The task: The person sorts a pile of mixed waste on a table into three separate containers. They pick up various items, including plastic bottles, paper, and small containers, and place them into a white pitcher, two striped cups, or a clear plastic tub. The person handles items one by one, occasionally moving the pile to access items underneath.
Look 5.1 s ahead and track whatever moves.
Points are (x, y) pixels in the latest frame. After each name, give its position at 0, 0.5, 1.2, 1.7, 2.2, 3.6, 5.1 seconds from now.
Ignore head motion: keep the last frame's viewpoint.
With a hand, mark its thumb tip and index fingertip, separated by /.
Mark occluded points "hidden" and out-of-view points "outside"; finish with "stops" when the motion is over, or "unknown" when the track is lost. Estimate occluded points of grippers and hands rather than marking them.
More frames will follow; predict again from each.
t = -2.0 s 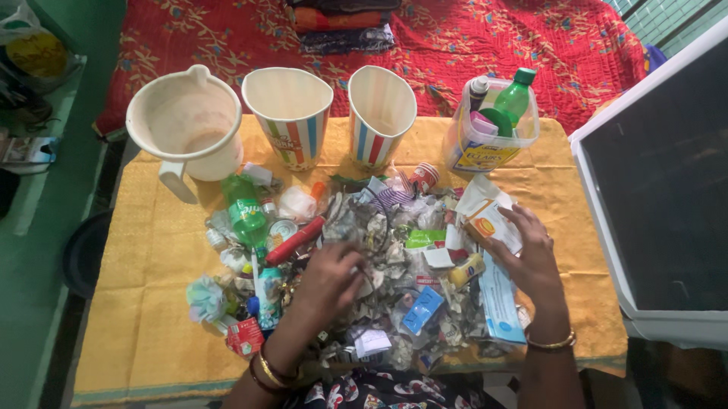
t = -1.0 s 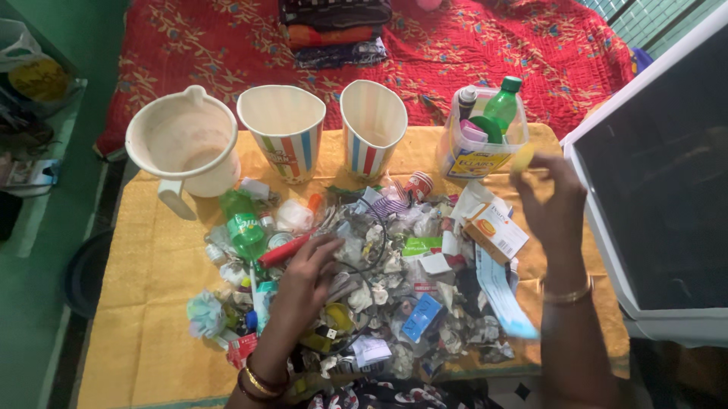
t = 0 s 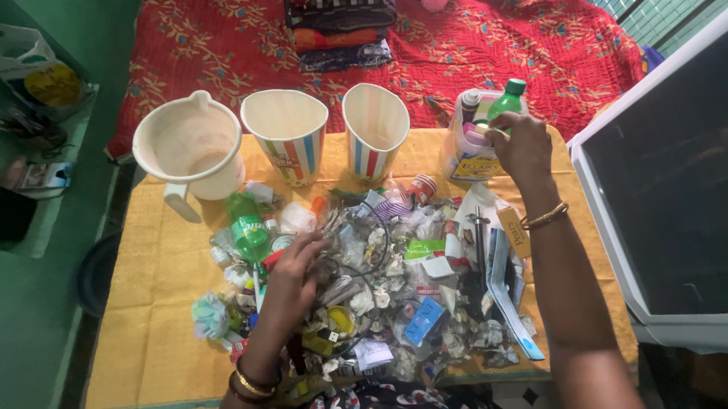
yellow flower-shaped plastic piece: (339, 320) (339, 320) (339, 320) (339, 320) (339, 323) (390, 256) (513, 105)
left hand: (317, 268)/(328, 242) (314, 263)/(322, 240) (317, 265)/(325, 240) (268, 264)/(270, 241) (253, 287)/(252, 266) (346, 278)/(349, 252) (334, 274)/(334, 252)
right hand: (489, 131)/(495, 123) (483, 129)/(483, 124) (485, 129)/(484, 123) (392, 267)/(387, 258) (339, 316)/(345, 307) (418, 244)/(414, 235) (516, 104)/(536, 93)

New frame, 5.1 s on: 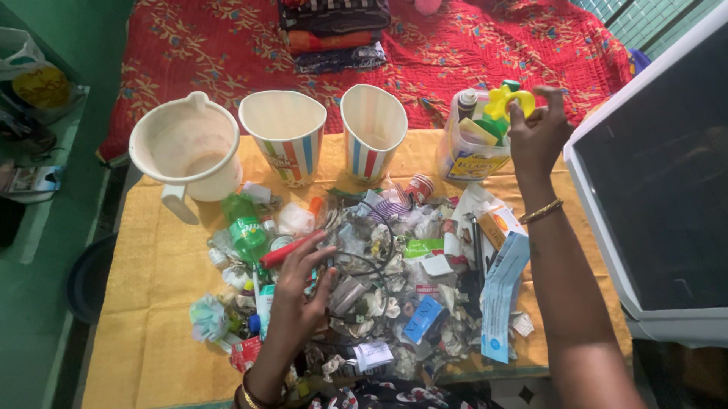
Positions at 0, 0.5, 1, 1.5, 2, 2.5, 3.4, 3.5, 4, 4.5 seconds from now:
yellow flower-shaped plastic piece: (507, 103) (492, 99) (485, 102) (477, 102) (486, 102) stops
small orange plastic cap: (316, 207) (316, 207) (316, 207) (316, 207) (314, 202) (310, 189) hidden hidden hidden hidden
left hand: (334, 273)/(333, 251) (332, 273)/(333, 250) (335, 270)/(335, 249) (276, 254)/(272, 233) (321, 213)/(305, 213) (313, 201)/(317, 199) (314, 251)/(312, 230) (295, 249)/(293, 228) (262, 217)/(262, 209) (303, 228)/(281, 213)
right hand: (511, 103)/(529, 92) (494, 102)/(500, 81) (484, 88)/(492, 82) (474, 94)/(496, 98) (464, 149)/(472, 139) (443, 205)/(443, 198) (501, 106)/(505, 98) (500, 107)/(501, 102) (476, 149)/(475, 138) (442, 220)/(440, 211)

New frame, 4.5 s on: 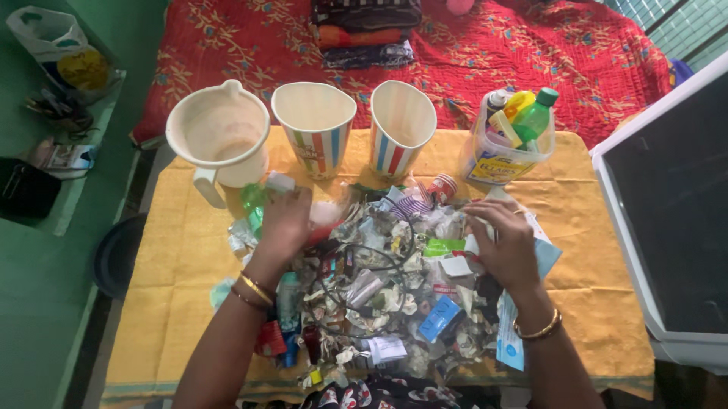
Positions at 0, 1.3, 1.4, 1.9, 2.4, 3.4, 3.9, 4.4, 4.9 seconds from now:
long light blue paper strip: (512, 324) (512, 324) (512, 324) (512, 324) (512, 324) (477, 244) (484, 242) stops
small blue box: (439, 318) (439, 318) (439, 318) (437, 316) (441, 273) (441, 263) stops
pile of mixed waste scraps: (397, 281) (397, 281) (397, 281) (395, 278) (388, 272) (389, 272) (386, 275) (385, 264) (388, 266)
left hand: (327, 218)/(307, 200) (323, 259)/(315, 226) (305, 272)/(297, 239) (345, 385)/(332, 328) (338, 345)/(331, 291) (343, 333)/(336, 276) (344, 334)/(336, 277) (346, 335)/(339, 288) (398, 373)/(410, 327)
right hand: (468, 220)/(467, 211) (566, 258)/(586, 256) (569, 260)/(596, 254) (426, 374)/(440, 324) (427, 320)/(443, 265) (454, 296)/(471, 260) (431, 383)/(411, 363) (425, 343)/(415, 323) (452, 375)/(438, 351)

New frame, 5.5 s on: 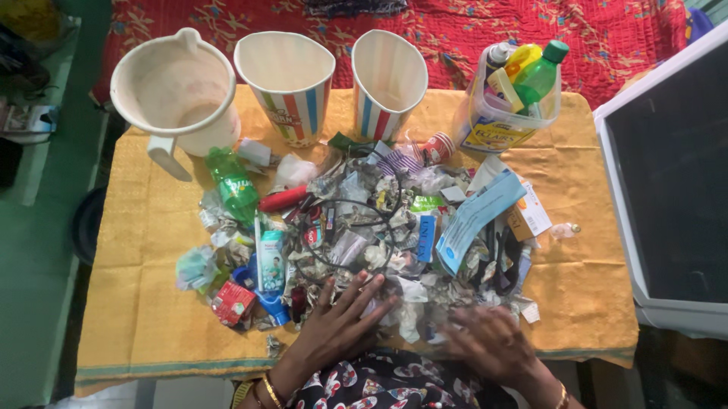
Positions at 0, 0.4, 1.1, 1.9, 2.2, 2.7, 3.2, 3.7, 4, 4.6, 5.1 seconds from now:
thin white plastic stick: (258, 250) (258, 250) (309, 256) (369, 262) (450, 253) (597, 90) hidden hidden hidden hidden hidden
red cylindrical tube: (283, 199) (283, 199) (283, 199) (283, 199) (283, 199) (283, 199) (283, 199) (286, 202) (282, 203) (366, 236) (599, 232)
left hand: (381, 334)/(394, 296) (380, 340)/(390, 299) (263, 235)/(243, 217) (368, 272)/(369, 245) (388, 280)/(391, 257) (340, 275)/(346, 258) (302, 253)/(305, 235) (278, 215)/(276, 198) (255, 206)/(259, 192) (325, 238)/(329, 218) (268, 235)/(269, 219)
right hand: (452, 346)/(448, 320) (440, 328)/(472, 281) (425, 318)/(447, 290) (384, 299)/(400, 259) (450, 244)/(474, 209) (604, 82)/(626, 74) (554, 88)/(559, 81) (514, 134)/(542, 102) (428, 211)/(433, 186) (397, 242)/(398, 225) (607, 249)/(610, 249)

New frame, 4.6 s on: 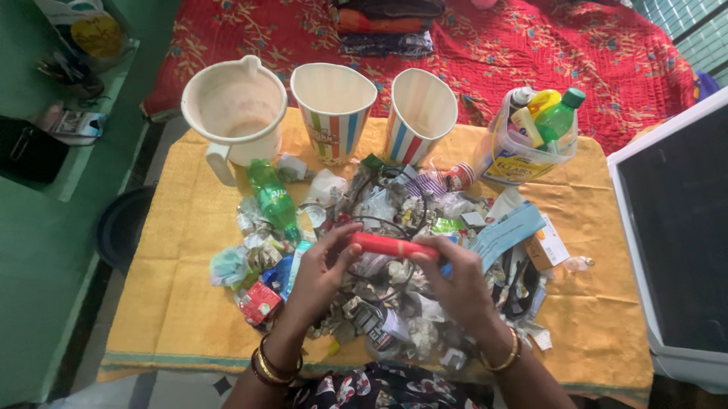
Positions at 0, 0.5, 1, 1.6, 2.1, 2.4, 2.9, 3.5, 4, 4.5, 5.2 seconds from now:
red cylindrical tube: (392, 247) (612, 261) (545, 271) (547, 280) (549, 280) (549, 280) (556, 285) stops
metal padlock: hidden hidden hidden hidden hidden (328, 230) (327, 207) (438, 268) (609, 288) (592, 299) (599, 307)
orange and white soap box: (546, 244) (546, 244) (546, 244) (546, 244) (546, 244) (546, 244) (546, 244) (546, 244) (546, 244) (546, 244) (545, 213)
long light blue paper strip: (504, 234) (504, 234) (504, 234) (504, 234) (504, 234) (504, 234) (504, 234) (504, 234) (504, 234) (504, 234) (519, 233)
left hand: (354, 246)/(357, 228) (299, 240)/(301, 225) (275, 228)/(274, 214) (314, 225)/(318, 210) (317, 235)/(309, 216) (319, 232)/(311, 225) (319, 217)/(316, 194) (418, 270)/(427, 243) (384, 258)/(389, 234) (346, 240)/(349, 216) (241, 236)/(236, 215)
right hand: (420, 255)/(421, 239) (620, 279)/(623, 280) (547, 290)/(554, 289) (544, 285)/(554, 281) (546, 283)/(562, 272) (543, 280)/(557, 267) (492, 278)/(504, 262) (418, 283)/(431, 254) (584, 287)/(611, 273) (574, 294)/(611, 296) (514, 217)/(563, 206)

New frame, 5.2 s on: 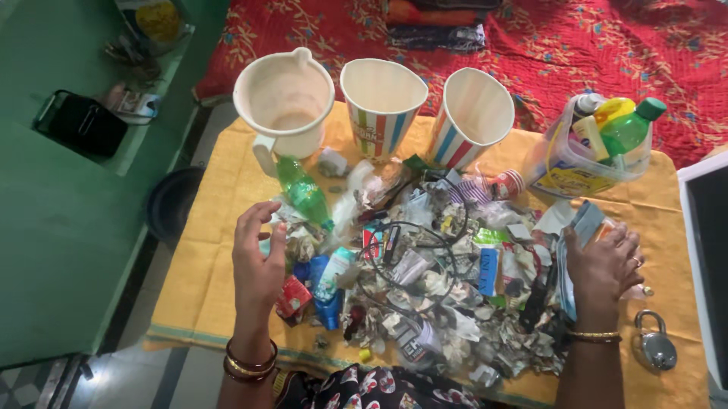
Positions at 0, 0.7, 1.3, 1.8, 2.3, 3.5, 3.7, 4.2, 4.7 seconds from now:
orange and white soap box: (606, 232) (581, 233) (576, 246) (568, 239) (512, 253) (290, 101) (304, 101) (288, 88) hidden
long light blue paper strip: (572, 250) (554, 228) (560, 239) stops
left hand: (282, 225)/(278, 203) (333, 228)/(334, 210) (372, 233)/(376, 218) (376, 224)/(376, 205) (429, 257)/(433, 240) (295, 107)/(274, 75) (304, 107)/(285, 82) (280, 74)/(257, 52) (292, 96)/(295, 94)
right hand: (563, 230)/(623, 223) (536, 246)/(559, 235) (564, 253)/(577, 237) (543, 252)/(583, 230) (493, 288)/(545, 244) (475, 275)/(485, 253) (474, 271)/(483, 251) (471, 273)/(475, 256) (467, 274)/(470, 261)

